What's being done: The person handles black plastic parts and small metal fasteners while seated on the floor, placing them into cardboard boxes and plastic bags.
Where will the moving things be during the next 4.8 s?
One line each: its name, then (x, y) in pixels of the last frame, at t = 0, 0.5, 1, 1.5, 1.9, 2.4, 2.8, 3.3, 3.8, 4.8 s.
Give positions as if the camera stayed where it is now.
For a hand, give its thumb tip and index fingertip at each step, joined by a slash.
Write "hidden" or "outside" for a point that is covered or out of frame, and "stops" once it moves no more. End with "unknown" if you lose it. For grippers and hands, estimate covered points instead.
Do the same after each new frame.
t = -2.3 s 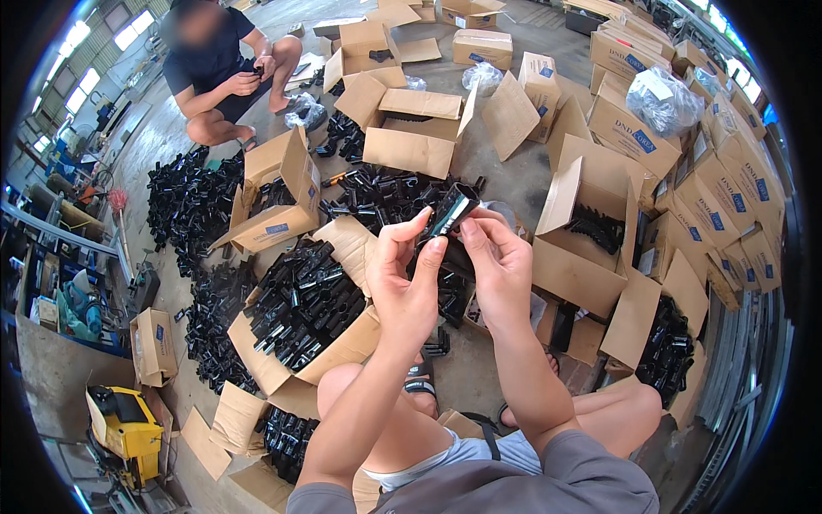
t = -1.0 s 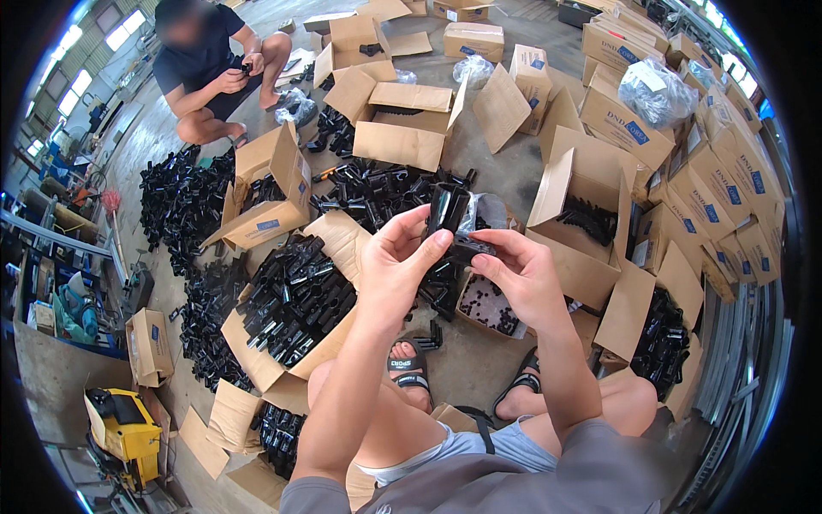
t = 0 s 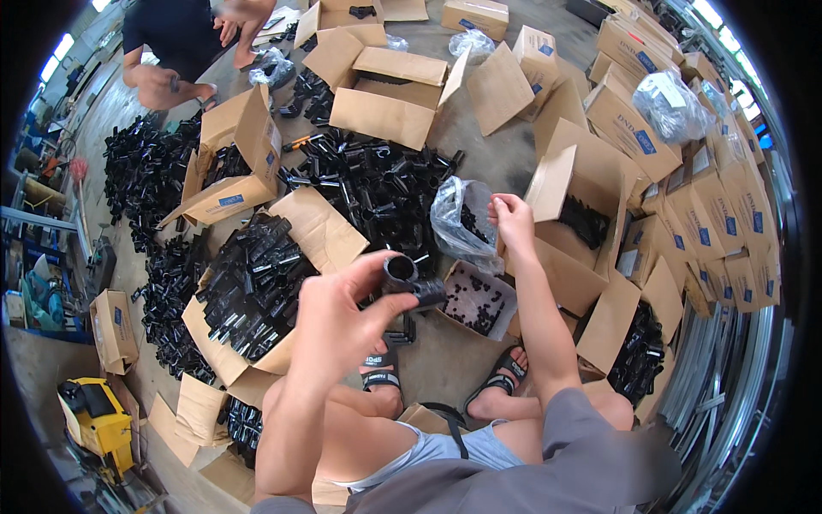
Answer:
black metal pipe joint assembly: (411, 283) (431, 300) (400, 248) (396, 235) (391, 233) (405, 247) (420, 253) (428, 257) (431, 263) (448, 281)
left hand: (408, 301)/(401, 263) (431, 315)/(423, 277) (402, 260)/(387, 232) (341, 244)/(369, 232) (338, 242)/(368, 228) (386, 266)/(352, 214) (413, 285)/(369, 223) (424, 295)/(384, 234) (439, 294)/(429, 253) (434, 278)/(437, 254)
right hand: (495, 198)/(491, 200) (468, 211)/(467, 215) (491, 188)/(494, 180) (443, 266)/(474, 262) (437, 259)/(460, 267) (461, 258)/(474, 259) (472, 261)/(459, 244) (479, 275)/(473, 255) (458, 261)/(460, 252) (490, 246)/(478, 237)

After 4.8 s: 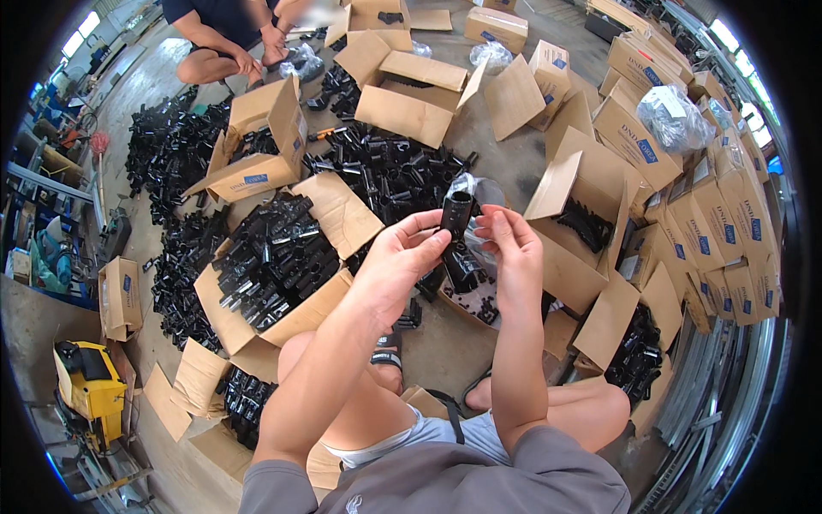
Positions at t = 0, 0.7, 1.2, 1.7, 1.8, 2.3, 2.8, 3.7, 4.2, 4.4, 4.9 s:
black metal pipe joint assembly: (457, 238) (447, 238) (433, 213) (431, 212) (429, 214) (421, 204) (422, 194) (424, 192) (428, 185) stops
left hand: (446, 232)/(449, 216) (425, 218)/(417, 204) (418, 211)/(410, 188) (419, 211)/(407, 184) (420, 214)/(408, 187) (419, 216)/(407, 188) (425, 214)/(412, 182) (424, 212)/(413, 175) (424, 213)/(411, 175) (427, 214)/(414, 175) (431, 215)/(416, 175)
right hand: (495, 216)/(485, 210) (484, 282)/(482, 277) (490, 269)/(491, 272) (506, 234)/(505, 222) (516, 225)/(513, 211) (501, 217)/(507, 199) (439, 215)/(445, 204) (444, 204)/(452, 200) (444, 208)/(453, 204) (444, 211)/(455, 201) (448, 215)/(459, 203)

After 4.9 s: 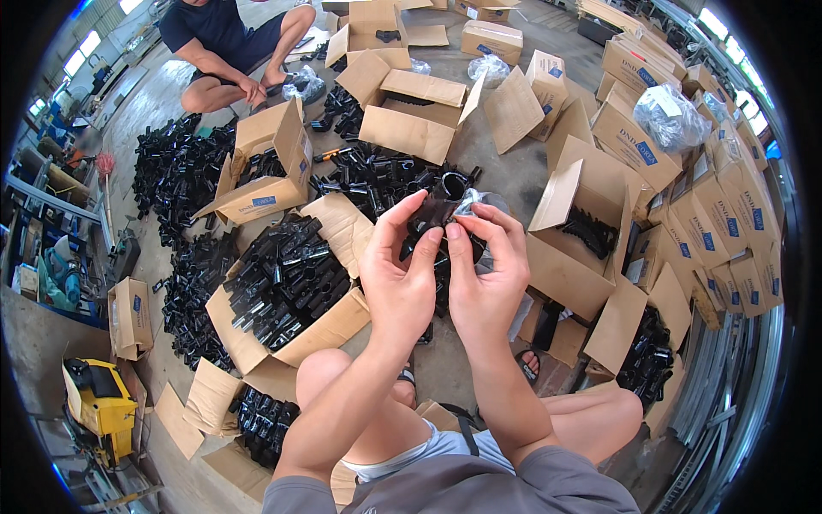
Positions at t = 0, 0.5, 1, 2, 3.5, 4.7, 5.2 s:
black metal pipe joint assembly: (439, 206) (437, 206) (439, 208) (453, 215) (483, 253) hidden hidden
left hand: (439, 233)/(422, 195) (435, 231)/(421, 193) (440, 235)/(427, 198) (453, 243)/(441, 207) (476, 269)/(470, 231) (482, 274)/(482, 240) (460, 321)/(456, 317)
right hand: (455, 232)/(465, 221) (454, 222)/(461, 215) (455, 231)/(464, 219) (462, 236)/(477, 225) (500, 259)/(486, 236) (687, 365)/(690, 371) (631, 337)/(623, 341)

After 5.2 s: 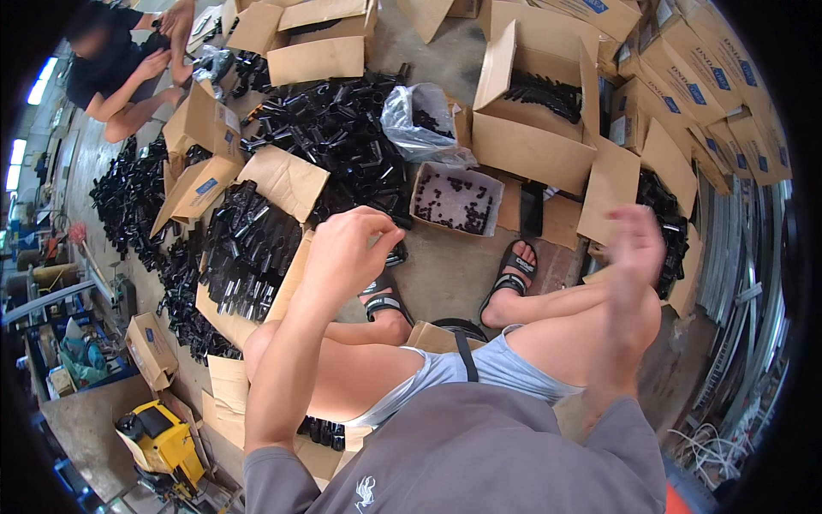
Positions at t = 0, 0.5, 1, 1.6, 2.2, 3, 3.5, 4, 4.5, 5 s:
black pipe clamp half: hidden hidden hidden (388, 235) (361, 175) (391, 203) (402, 228) (406, 241) (387, 175) (366, 177)
black pipe clamp half: hidden hidden hidden hidden hidden (397, 182) (412, 216) (415, 231) (396, 168) (373, 168)
left hand: (394, 235)/(391, 231) (387, 258)/(382, 252) (391, 248)/(384, 247) (378, 216)/(389, 226) (378, 197)/(371, 180) (394, 242)/(391, 205) (386, 272)/(384, 241) (382, 279)/(386, 247) (387, 178)/(382, 153) (363, 172)/(354, 148)
right hand: (624, 210)/(614, 217) (485, 219)/(480, 217) (546, 101)/(550, 100) (565, 128)/(571, 129) (572, 96)/(585, 92) (422, 212)/(415, 173) (410, 234)/(403, 209) (410, 245)/(403, 221) (436, 161)/(418, 147) (420, 163)/(403, 144)

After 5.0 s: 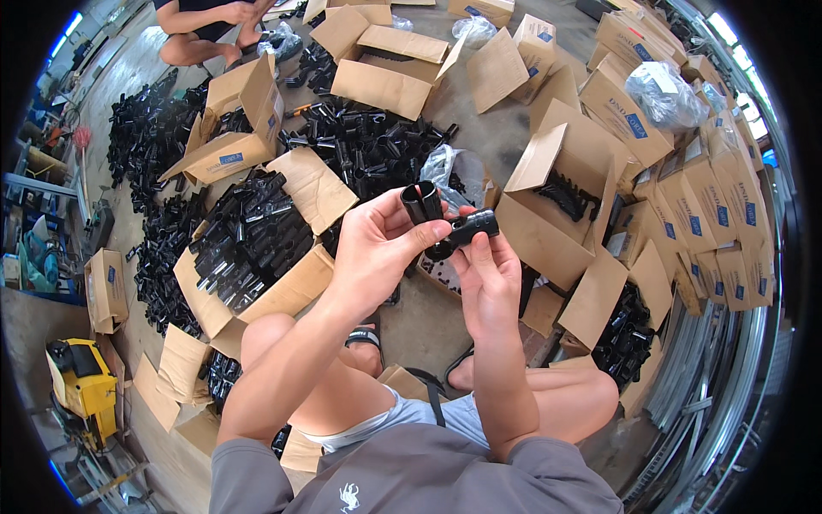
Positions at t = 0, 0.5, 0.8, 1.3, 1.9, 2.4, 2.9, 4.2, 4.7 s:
black pipe clamp half: (438, 227) (386, 186) (393, 181) (391, 176) (354, 141) (368, 158) (405, 179) (419, 221) (420, 226)
black pipe clamp half: (447, 222) (393, 180) (399, 177) (395, 169) (361, 137) (378, 153) (415, 174) (431, 219) (431, 222)
left hand: (448, 224)/(442, 200) (393, 198)/(379, 162) (399, 197)/(383, 163) (397, 194)/(378, 161) (320, 134)/(340, 133) (337, 147)/(355, 139) (393, 186)/(382, 142) (431, 257)/(430, 186) (407, 207)/(425, 201)
right hand: (484, 233)/(470, 210) (488, 195)/(485, 195) (466, 177)/(465, 177) (461, 183)/(462, 185) (415, 182)/(422, 169) (412, 186)/(424, 172) (441, 198)/(446, 183) (448, 208)/(439, 200) (433, 221)/(442, 198)

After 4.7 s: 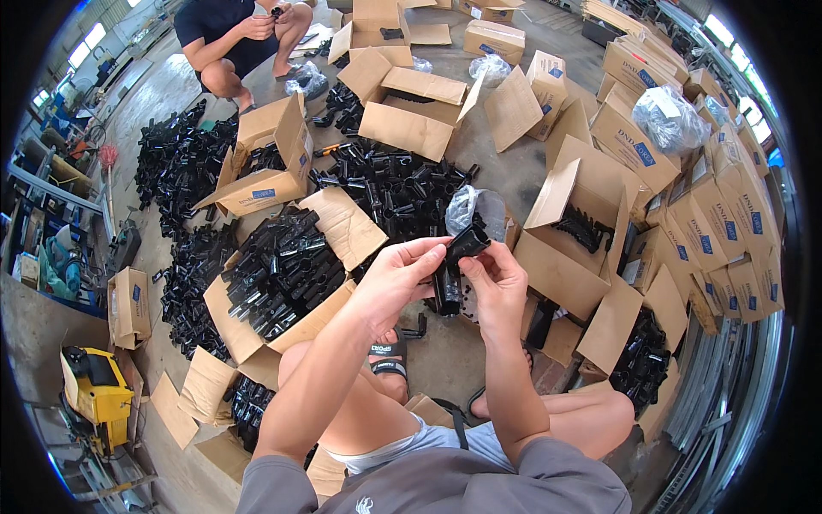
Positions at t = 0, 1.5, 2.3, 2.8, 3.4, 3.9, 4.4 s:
black pipe clamp half: (451, 263) (420, 226) (428, 218) (413, 216) (408, 213) (422, 211) (428, 204)
black pipe clamp half: (460, 260) (427, 224) (434, 214) (421, 213) (414, 209) (430, 206) (436, 199)
left hand: (440, 247)/(454, 242) (396, 214)/(411, 214) (406, 207)/(416, 202) (392, 209)/(398, 194) (396, 214)/(393, 193) (407, 216)/(403, 194) (416, 219)/(413, 197)
right hand: (461, 259)/(469, 239) (485, 296)/(485, 291) (477, 282)/(479, 277) (471, 219)/(469, 210) (426, 214)/(423, 204) (435, 216)/(434, 209) (442, 217)/(438, 212)

